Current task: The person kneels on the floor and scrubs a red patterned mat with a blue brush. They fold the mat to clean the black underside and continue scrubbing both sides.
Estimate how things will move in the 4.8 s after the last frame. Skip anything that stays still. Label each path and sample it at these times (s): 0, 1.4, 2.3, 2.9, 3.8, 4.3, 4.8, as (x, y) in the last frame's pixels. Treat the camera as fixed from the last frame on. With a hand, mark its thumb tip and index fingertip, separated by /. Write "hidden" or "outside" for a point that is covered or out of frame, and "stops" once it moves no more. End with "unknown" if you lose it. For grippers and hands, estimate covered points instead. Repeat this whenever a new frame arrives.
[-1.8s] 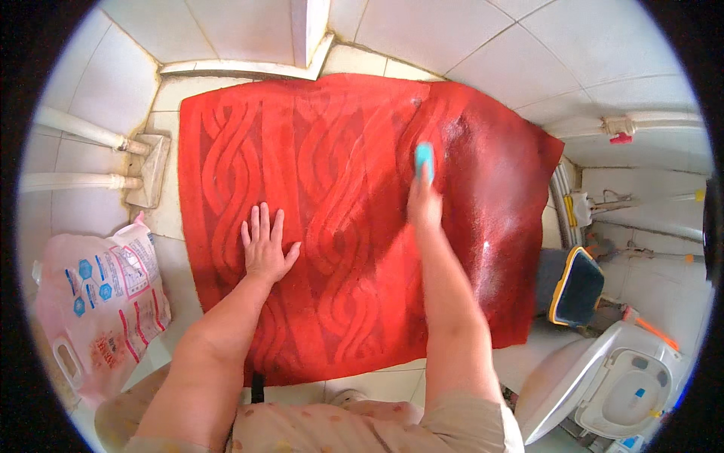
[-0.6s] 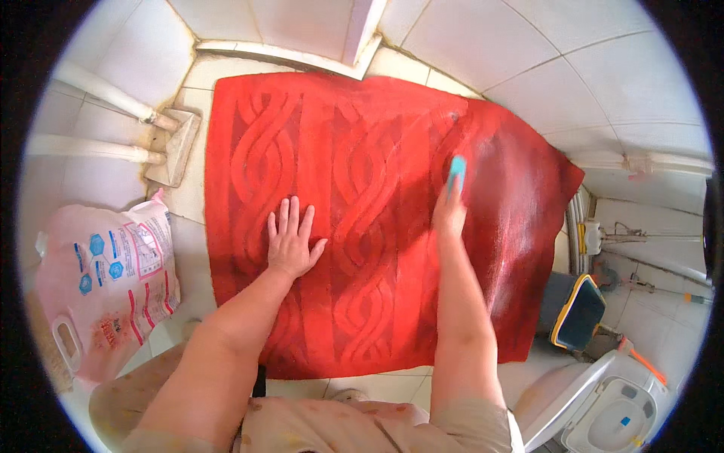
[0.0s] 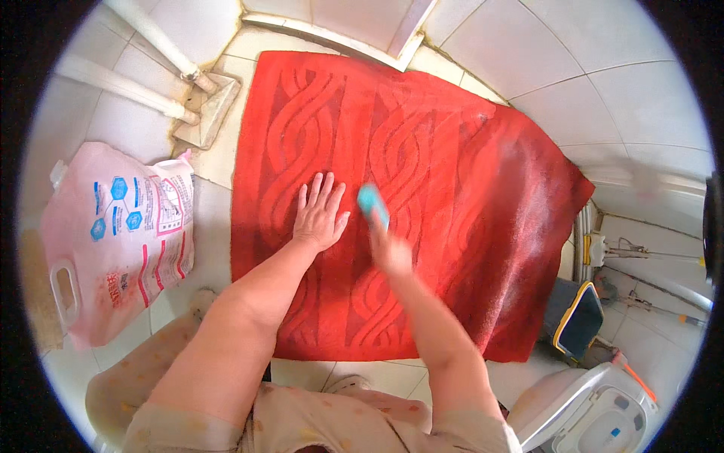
red patterned mat with black underside: (402, 210) (402, 210) (403, 218) (452, 227) (483, 236) (488, 250) (458, 239)
blue scrub brush: (373, 206) (366, 299) (371, 337) (442, 342) (430, 360) (439, 366) (454, 376)
left hand: (346, 214)/(340, 184) (272, 287)/(259, 257) (258, 250)/(252, 224) (438, 280)/(455, 246) (455, 271)/(443, 256) (488, 295)/(492, 252) (372, 245)/(370, 228)
right hand: (372, 233)/(376, 210) (373, 315)/(370, 302) (365, 352)/(382, 333) (427, 353)/(435, 345) (413, 367)/(419, 355) (426, 371)/(421, 364) (447, 375)/(445, 366)

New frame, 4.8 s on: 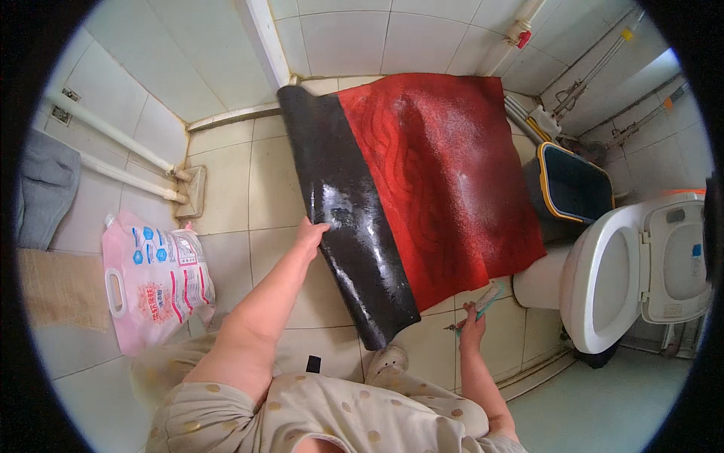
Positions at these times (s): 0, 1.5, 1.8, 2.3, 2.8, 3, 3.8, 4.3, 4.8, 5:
red patterned mat with black underside: (416, 195) (385, 216) (423, 214) (421, 206) (416, 209) (388, 219) (380, 222) stops
blue scrub brush: (484, 306) (439, 293) (432, 288) (421, 283) (395, 280) (359, 291) (382, 162) (370, 166) (367, 239) (402, 137)
left hand: (331, 224)/(326, 215) (268, 230)/(263, 215) (360, 226)/(338, 183) (336, 216)/(322, 211) (336, 212)/(330, 206) (299, 217)/(290, 206) (317, 245)/(309, 218) stops
right hand: (474, 307)/(471, 302) (436, 310)/(436, 305) (428, 306)/(427, 297) (417, 302)/(431, 287) (386, 303)/(402, 279) (365, 303)/(370, 284) (386, 180)/(388, 171) (379, 177)/(378, 169) (382, 249)/(373, 239) (406, 149)/(409, 140)

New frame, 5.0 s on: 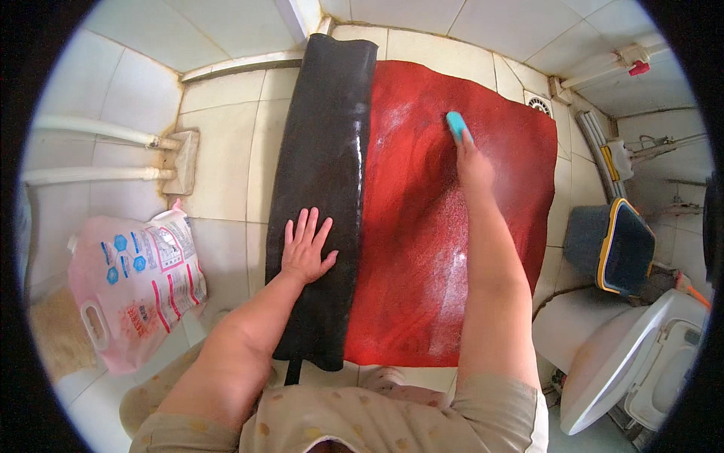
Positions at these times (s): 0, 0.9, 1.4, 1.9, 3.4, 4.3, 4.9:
blue scrub brush: (458, 128) (415, 318) (433, 286) (483, 210) (487, 344) (520, 292) (495, 338)
left hand: (333, 253)/(327, 218) (327, 250)/(317, 215) (349, 277)/(336, 218) (345, 280)/(343, 214) stops
right hand: (459, 146)/(466, 133) (420, 331)/(420, 316) (433, 302)/(438, 287) (475, 230)/(482, 213) (475, 356)/(489, 348) (507, 304)/(518, 296) (482, 347)/(495, 339)

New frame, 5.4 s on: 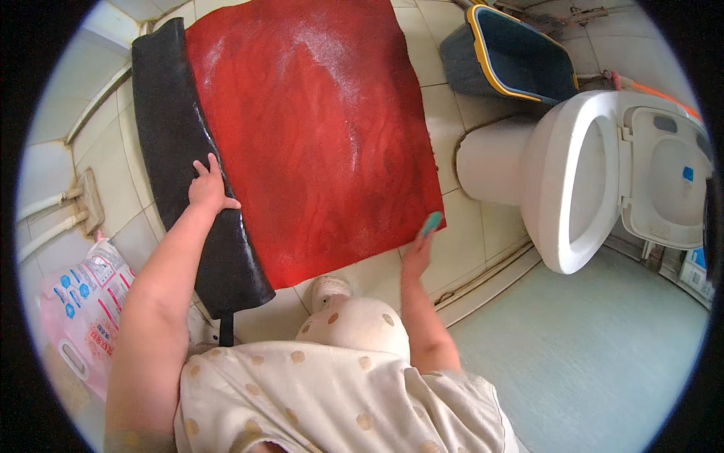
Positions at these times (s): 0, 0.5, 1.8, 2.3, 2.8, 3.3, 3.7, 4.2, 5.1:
blue scrub brush: (430, 226) (378, 227) (368, 239) (307, 154) (288, 233) (257, 188) (349, 108) (338, 135) (338, 135)
left hand: (235, 207)/(209, 153) (217, 223)/(208, 183) (235, 258)/(217, 216) (229, 260)/(217, 220) (227, 223)/(199, 173) (231, 222)/(201, 171) (233, 222)/(204, 169) (234, 223)/(203, 170) (224, 223)/(206, 171)
right hand: (418, 234)/(433, 227) (375, 246)/(381, 230) (386, 248)/(377, 235) (322, 167)/(323, 160) (306, 241)/(290, 235) (275, 200)/(259, 190) (353, 128)/(357, 109) (264, 128)/(265, 121) (551, 274)/(543, 274)

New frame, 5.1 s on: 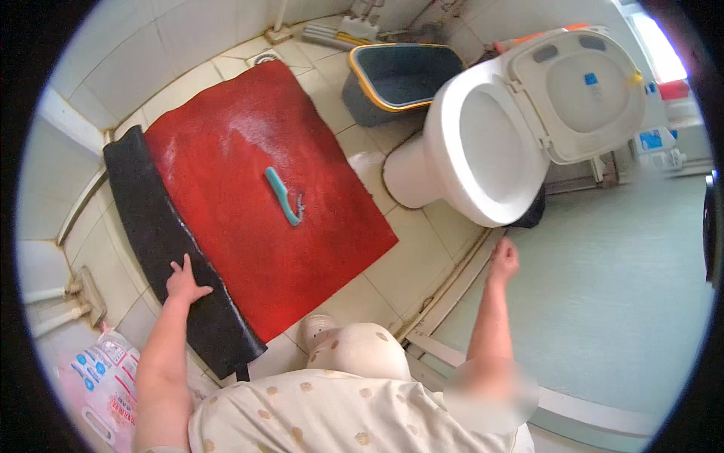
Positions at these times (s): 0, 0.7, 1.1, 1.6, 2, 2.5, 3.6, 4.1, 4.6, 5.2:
left hand: (208, 293)/(183, 253) (190, 307)/(166, 274) (210, 295)/(181, 258) unknown
right hand: (504, 240)/(499, 244) (438, 255)/(439, 257) (372, 202)/(378, 197) (382, 188)/(380, 191) (365, 187)/(369, 187) (365, 169)/(368, 171) (367, 181)/(365, 184) (380, 180)/(378, 185) (438, 240)/(434, 243) (540, 214)/(544, 214)

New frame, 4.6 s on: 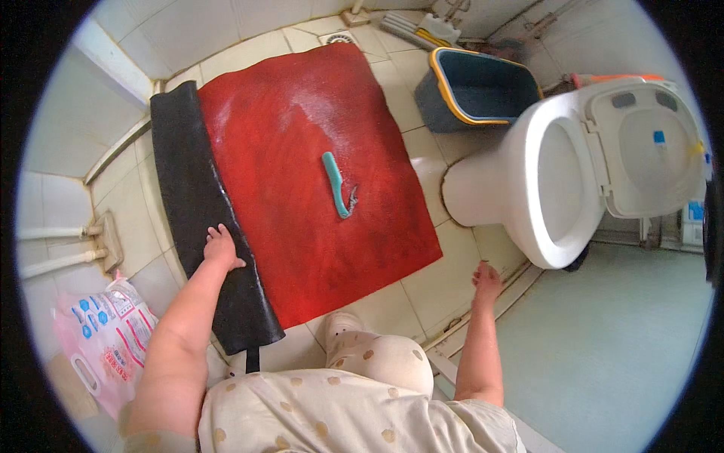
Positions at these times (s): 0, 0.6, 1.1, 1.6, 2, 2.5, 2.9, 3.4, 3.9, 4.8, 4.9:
blue scrub brush: (335, 183) (335, 183) (335, 183) (359, 187) (325, 184) (306, 239) (284, 249) (276, 214) (268, 161) (362, 224) (353, 186)
left hand: (239, 268)/(217, 225) (213, 285)/(211, 244) (231, 276)/(209, 237) (238, 280)/(212, 236) (237, 280)/(211, 236) (238, 282)/(213, 240) (239, 281)/(216, 240) (240, 281)/(217, 239) (241, 270)/(219, 231) unknown
right hand: (485, 260)/(480, 262) (585, 254)/(588, 254) (369, 230)/(374, 211) (362, 202)/(369, 182) (334, 201)/(328, 184) (320, 250)/(305, 236) (294, 252)/(281, 235) (292, 228)/(279, 211) (277, 179)/(272, 163) (367, 232)/(365, 211) (359, 204)/(357, 185)

